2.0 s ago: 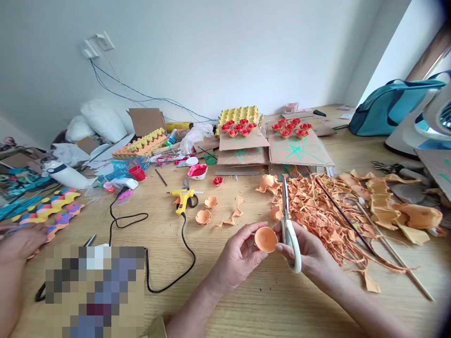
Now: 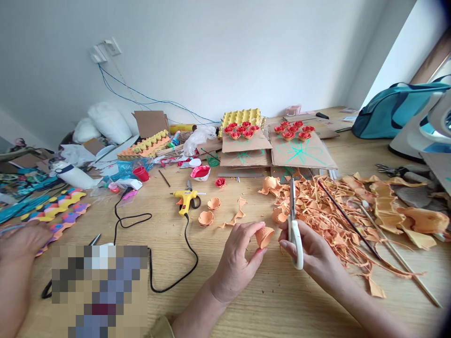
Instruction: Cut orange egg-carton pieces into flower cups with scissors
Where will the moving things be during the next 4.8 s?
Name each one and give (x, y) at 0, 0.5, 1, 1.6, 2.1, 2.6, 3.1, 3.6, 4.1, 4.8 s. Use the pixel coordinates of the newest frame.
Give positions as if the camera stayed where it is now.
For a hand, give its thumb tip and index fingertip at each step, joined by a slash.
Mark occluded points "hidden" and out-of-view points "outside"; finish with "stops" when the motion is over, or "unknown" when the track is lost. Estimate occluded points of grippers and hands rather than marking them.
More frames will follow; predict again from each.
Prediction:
white-handled scissors: (293, 223) (293, 225) (292, 225) (293, 225) (269, 240) (261, 223) (267, 224) (248, 224) (318, 205) (331, 219)
round orange egg-carton cup: (264, 237) (269, 237) (268, 238) (263, 235) (206, 204) (198, 203) (201, 203) (197, 204) (230, 214) (233, 210)
left hand: (262, 248)/(265, 225) (270, 247)/(268, 225) (273, 248)/(268, 225) (263, 239)/(263, 225) (207, 206)/(203, 197) (199, 206)/(199, 198) (202, 206)/(202, 198) (196, 205)/(197, 198) (235, 220)/(231, 208) (244, 217)/(249, 205)
right hand: (282, 241)/(281, 238) (280, 244)/(279, 236) (279, 244)/(278, 235) (281, 241)/(279, 235) (274, 251)/(282, 256) (259, 230)/(275, 234) (263, 227)/(282, 242) (249, 234)/(258, 225) (317, 216)/(332, 220) (337, 233)/(347, 233)

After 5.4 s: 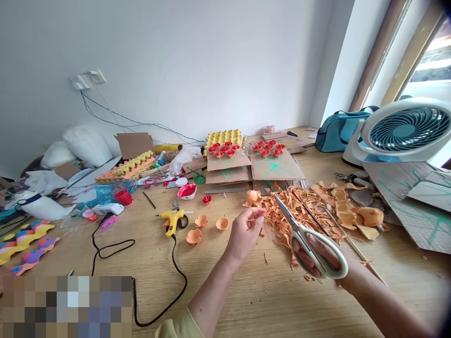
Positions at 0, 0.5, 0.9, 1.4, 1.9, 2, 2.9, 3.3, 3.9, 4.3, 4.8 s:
white-handled scissors: (299, 231) (277, 212) (261, 229) (263, 232) (269, 232) (270, 231) (260, 249) (261, 252) (263, 253) stops
orange egg-carton cup piece: (260, 230) (251, 232) (251, 248) (252, 251) (257, 246) (257, 245) (231, 233) (234, 236) (241, 239) (241, 240) (242, 246)
left hand: (261, 217)/(266, 214) (243, 231)/(254, 228) (238, 243)/(245, 244) (244, 244)/(246, 241) (253, 254)/(251, 230) (253, 254)/(249, 228) (219, 230)/(224, 229) (225, 233)/(232, 226) (232, 236)/(235, 235) (230, 236)/(235, 234) (234, 239)/(236, 239)
right hand: (305, 236)/(295, 252) (273, 227)/(269, 230) (256, 248)/(258, 246) (254, 254)/(256, 245) (257, 253)/(257, 240) (258, 252)/(257, 240) (262, 274)/(265, 269) (262, 273)/(264, 267) (262, 269)/(266, 267) (261, 266)/(270, 270) (259, 267)/(266, 269)

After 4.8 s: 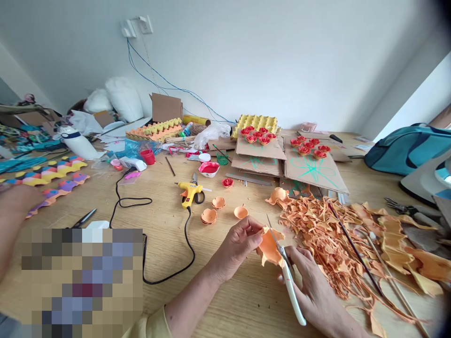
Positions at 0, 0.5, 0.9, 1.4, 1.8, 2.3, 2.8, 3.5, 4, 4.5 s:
orange egg-carton cup piece: (270, 246) (267, 243) (270, 250) (271, 239) (273, 244) (272, 238) (270, 236) (270, 243) (270, 244) (268, 241)
left hand: (263, 236)/(262, 235) (258, 229)/(258, 234) (264, 237)/(263, 239) (280, 261)/(271, 230) (279, 265)/(272, 237) (272, 248)/(273, 231) (270, 246)/(268, 232) (269, 253)/(270, 235) (269, 251)/(270, 235) (263, 241)/(265, 229)
right hand: (277, 272)/(283, 276) (279, 271)/(289, 284) (278, 272)/(287, 282) (280, 265)/(287, 277) (280, 266)/(285, 274) (282, 267)/(285, 277) (281, 265)/(285, 271) (283, 268)/(286, 267) (285, 268)/(297, 279) (285, 269)/(297, 282)

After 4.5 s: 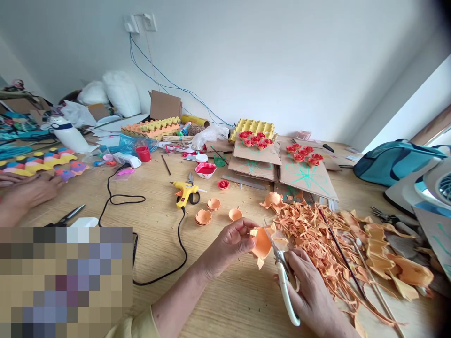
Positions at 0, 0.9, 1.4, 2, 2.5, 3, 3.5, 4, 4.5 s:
orange egg-carton cup piece: (261, 243) (257, 243) (259, 234) (259, 238) (260, 237) (258, 229) (258, 230) (257, 227) (262, 234)
left hand: (257, 243)/(259, 232) (256, 236)/(255, 235) (267, 249)/(257, 227) (265, 252)/(257, 234) (267, 253)/(262, 232) (261, 240)/(257, 222) (255, 235)/(260, 224) (252, 230)/(262, 227) (261, 241)/(267, 222)
right hand: (277, 273)/(287, 285) (273, 272)/(284, 287) (272, 266)/(282, 280) (270, 268)/(281, 281) (272, 268)/(282, 282) (272, 267)/(281, 283) (270, 271)/(272, 281) (272, 276)/(263, 267) (275, 268)/(272, 265)

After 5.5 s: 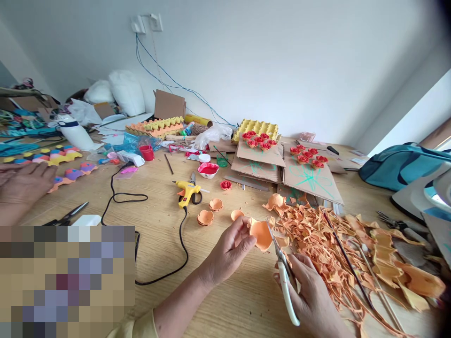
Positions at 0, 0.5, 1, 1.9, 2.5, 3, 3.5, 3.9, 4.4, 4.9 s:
white-handled scissors: (281, 263) (282, 266) (282, 267) (281, 266) (279, 266) (281, 263) (282, 261) (290, 256) (282, 260) (276, 262)
orange egg-carton cup piece: (261, 235) (265, 245) (263, 242) (265, 248) (260, 239) (265, 238) (264, 235) (257, 228) (248, 223) (252, 229)
left hand: (258, 235)/(258, 236) (265, 248)/(266, 238) (261, 239)/(263, 237) (265, 246)/(264, 241) (255, 232)/(265, 232) (269, 256)/(265, 232) (270, 254)/(265, 231) (260, 240)/(259, 222) (259, 237)/(253, 216) (263, 243)/(257, 222)
right hand: (277, 274)/(284, 285) (278, 274)/(280, 278) (276, 278)/(285, 291) (275, 276)/(278, 281) (275, 275)/(285, 295) (275, 270)/(282, 287) (275, 274)/(283, 290) (283, 265)/(281, 277) (276, 269)/(279, 283) (272, 274)/(283, 286)

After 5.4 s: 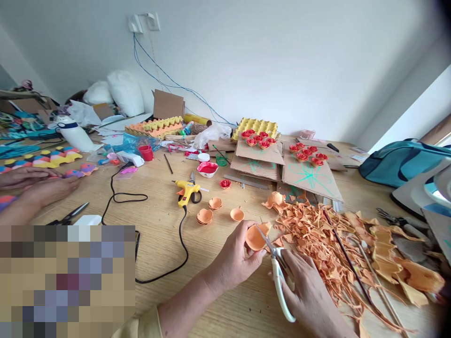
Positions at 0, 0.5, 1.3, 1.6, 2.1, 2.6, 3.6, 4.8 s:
white-handled scissors: (275, 259) (276, 261) (274, 260) (274, 260) (276, 259) (275, 259) (280, 256) (293, 252)
orange egg-carton cup piece: (256, 237) (257, 239) (252, 238) (256, 245) (253, 240) (258, 247) (251, 239) (248, 229)
left hand: (261, 251)/(264, 231) (264, 253)/(266, 237) (264, 250)/(258, 235) (263, 258)/(261, 240) (264, 254)/(259, 235) (261, 261)/(265, 244) (259, 256)/(257, 235) (253, 244)/(255, 220)
right hand: (273, 273)/(280, 279) (272, 274)/(282, 285) (272, 273)/(287, 288) (272, 275)/(282, 285) (274, 274)/(290, 291) (275, 274)/(284, 283) (279, 265)/(291, 281) (290, 265)/(306, 279)

